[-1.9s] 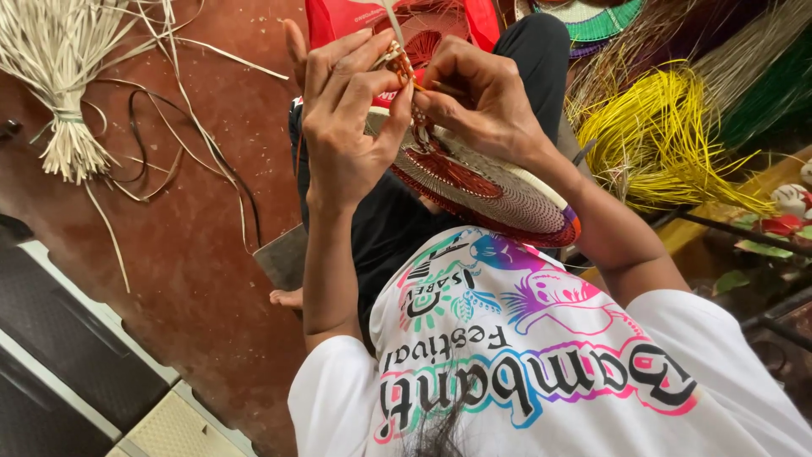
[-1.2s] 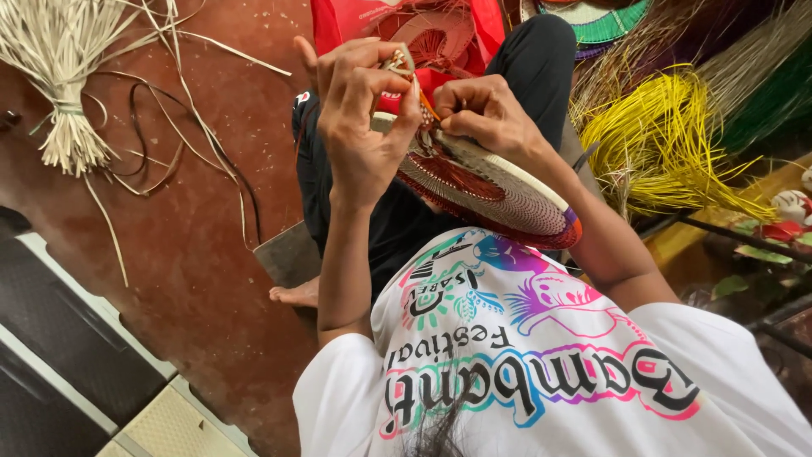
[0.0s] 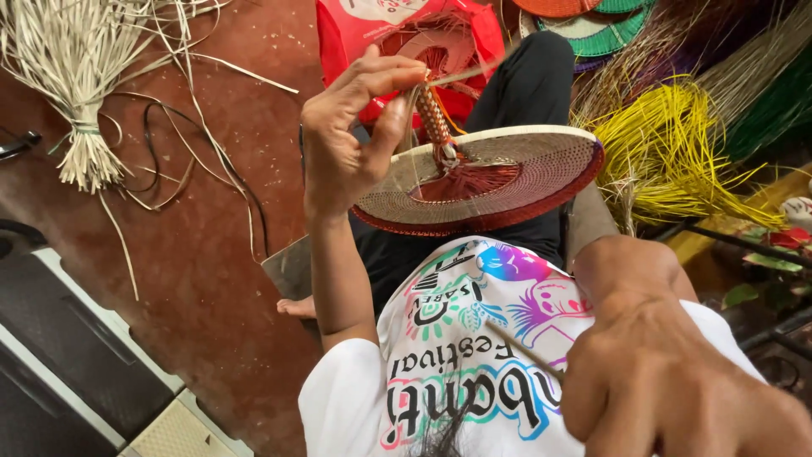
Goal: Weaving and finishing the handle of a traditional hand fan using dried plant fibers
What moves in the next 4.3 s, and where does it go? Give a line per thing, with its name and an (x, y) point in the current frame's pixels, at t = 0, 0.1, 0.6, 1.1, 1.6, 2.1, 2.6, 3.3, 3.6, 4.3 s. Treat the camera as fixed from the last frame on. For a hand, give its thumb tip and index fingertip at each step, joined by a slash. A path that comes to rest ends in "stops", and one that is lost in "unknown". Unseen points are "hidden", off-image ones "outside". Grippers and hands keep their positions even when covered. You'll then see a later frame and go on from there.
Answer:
round woven red and cream hand fan with braided handle: (475, 178) (472, 175) (461, 181) (470, 182) (476, 190) (443, 170) (440, 177) (436, 165) (435, 166) (443, 163)
left hand: (410, 106)/(422, 76) (399, 103)/(421, 72) (422, 72)/(417, 56) (438, 81)/(439, 67) (448, 106)/(440, 92) (418, 72)/(412, 58) (461, 80)/(454, 60) (462, 92)/(464, 54) (470, 91)/(468, 61) (406, 64)/(403, 54)
right hand: (729, 421)/(763, 430) (731, 409)/(766, 410) (562, 136)/(545, 118) (480, 112)/(466, 95) (458, 101)/(454, 88) (524, 82)/(522, 73) (478, 57)/(467, 54) (553, 11)/outside (488, 65)/(492, 59) (583, 13)/(585, 17)

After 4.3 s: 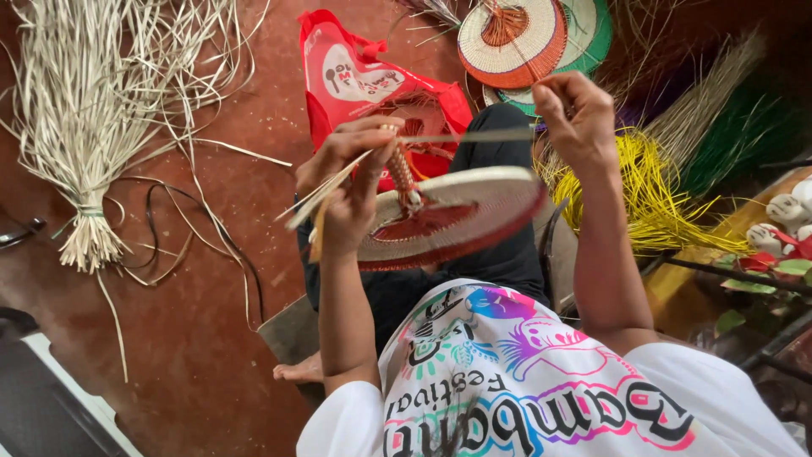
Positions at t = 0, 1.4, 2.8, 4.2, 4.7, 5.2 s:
round woven red and cream hand fan with braided handle: (429, 218) (457, 223) (444, 227) (442, 235) (440, 234) (440, 241)
left hand: (394, 143)/(391, 136) (439, 135)/(440, 127) (421, 146)/(422, 132) (387, 152)/(388, 146) (375, 166)/(357, 172) (396, 160)/(402, 181)
right hand: (537, 91)/(540, 93) (524, 127)/(501, 110) (448, 151)/(444, 137) (423, 163)/(424, 155) (420, 160)/(418, 156) (411, 175)/(413, 165)

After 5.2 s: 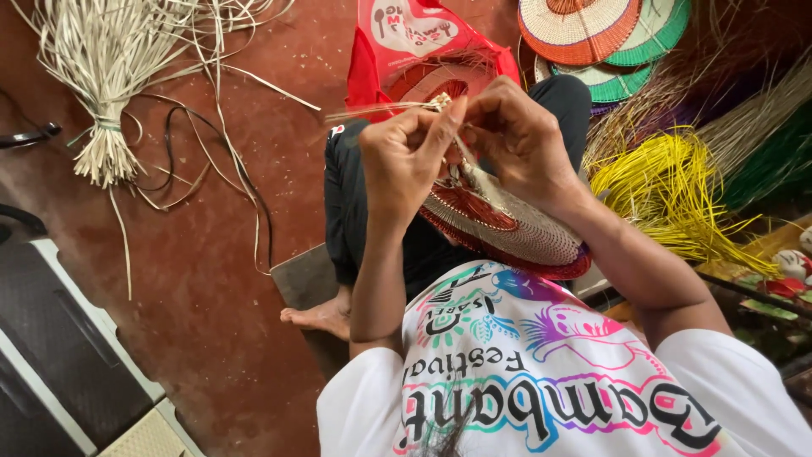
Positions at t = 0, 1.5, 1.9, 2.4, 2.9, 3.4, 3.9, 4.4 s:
round woven red and cream hand fan with braided handle: (485, 211) (499, 201) stops
left hand: (458, 112)/(457, 139) (500, 113)/(493, 104) (478, 81)/(465, 79) (475, 84)/(463, 82) (470, 87)/(459, 83) (469, 82)/(462, 77) (480, 91)/(469, 86) (478, 92)/(471, 86)
right hand: (462, 136)/(468, 124) (486, 110)/(493, 96) (484, 117)/(488, 99) (486, 112)/(494, 105) (487, 111)/(500, 109) (487, 120)/(492, 116) (494, 123)/(495, 113) (502, 125)/(491, 110)

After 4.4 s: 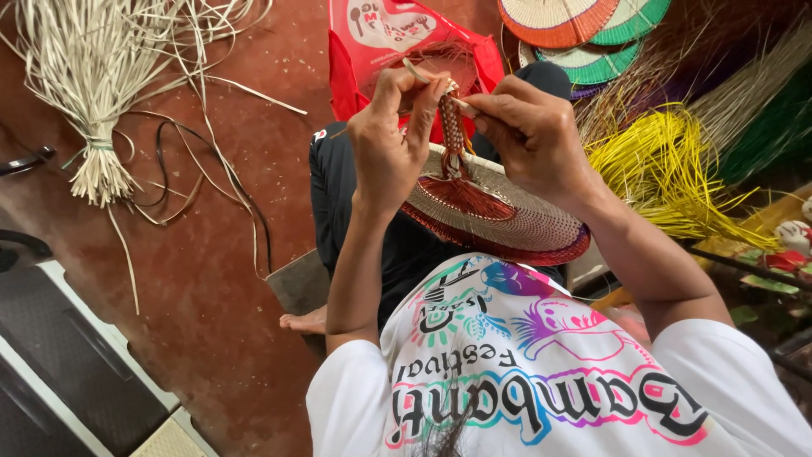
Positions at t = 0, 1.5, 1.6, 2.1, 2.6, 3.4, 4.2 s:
left hand: (443, 88)/(435, 83) (450, 98)/(439, 92) (448, 99)/(439, 97) (456, 107)/(448, 103) (458, 111)/(444, 96) (464, 143)/(461, 98) (450, 139)/(458, 115)
right hand: (474, 119)/(462, 105) (467, 119)/(466, 114) (466, 133)/(462, 114) (454, 136)/(471, 116) (473, 136)/(488, 142) (479, 161)/(497, 156) (468, 157)/(482, 147)

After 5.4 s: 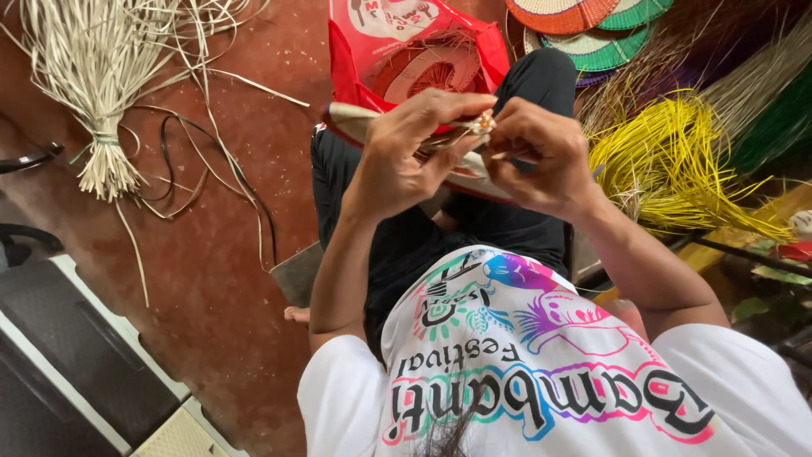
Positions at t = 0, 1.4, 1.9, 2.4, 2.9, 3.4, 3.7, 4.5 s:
round woven red and cream hand fan with braided handle: (444, 163) (485, 194) (486, 192) (485, 191) (484, 194) (484, 196) (484, 193) (488, 191)
left hand: (485, 138)/(491, 100) (457, 100)/(452, 82) (450, 107)/(453, 74) (446, 92)/(444, 87) (445, 96)/(443, 90) (448, 94)/(444, 88) (442, 102)/(436, 95) (475, 106)/(457, 115)
right hand: (489, 149)/(491, 149) (509, 112)/(482, 101) (486, 122)/(481, 104) (487, 116)/(472, 102) (476, 119)/(460, 103) (463, 107)/(451, 101) (462, 126)/(464, 109) (464, 123)/(465, 105)

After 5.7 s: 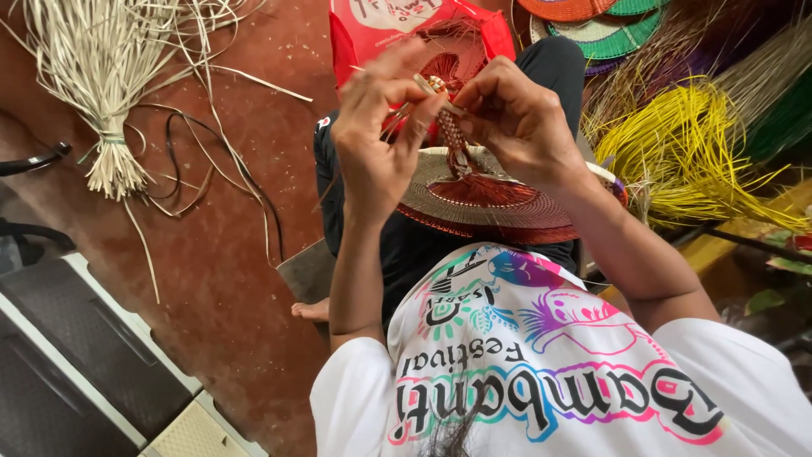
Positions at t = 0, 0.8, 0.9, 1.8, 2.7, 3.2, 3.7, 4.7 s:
left hand: (447, 100)/(426, 107) (433, 101)/(413, 104) (431, 102)/(416, 103) (435, 108)/(427, 102) (448, 118)/(434, 112) (450, 108)/(442, 105) (437, 102)/(434, 98) (424, 103)/(411, 98)
right hand: (458, 126)/(461, 108) (456, 121)/(464, 118) (456, 123)/(465, 120) (455, 136)/(469, 128) (458, 123)/(467, 123) (477, 150)/(471, 151) (492, 193)/(484, 198) (473, 124)/(435, 106)

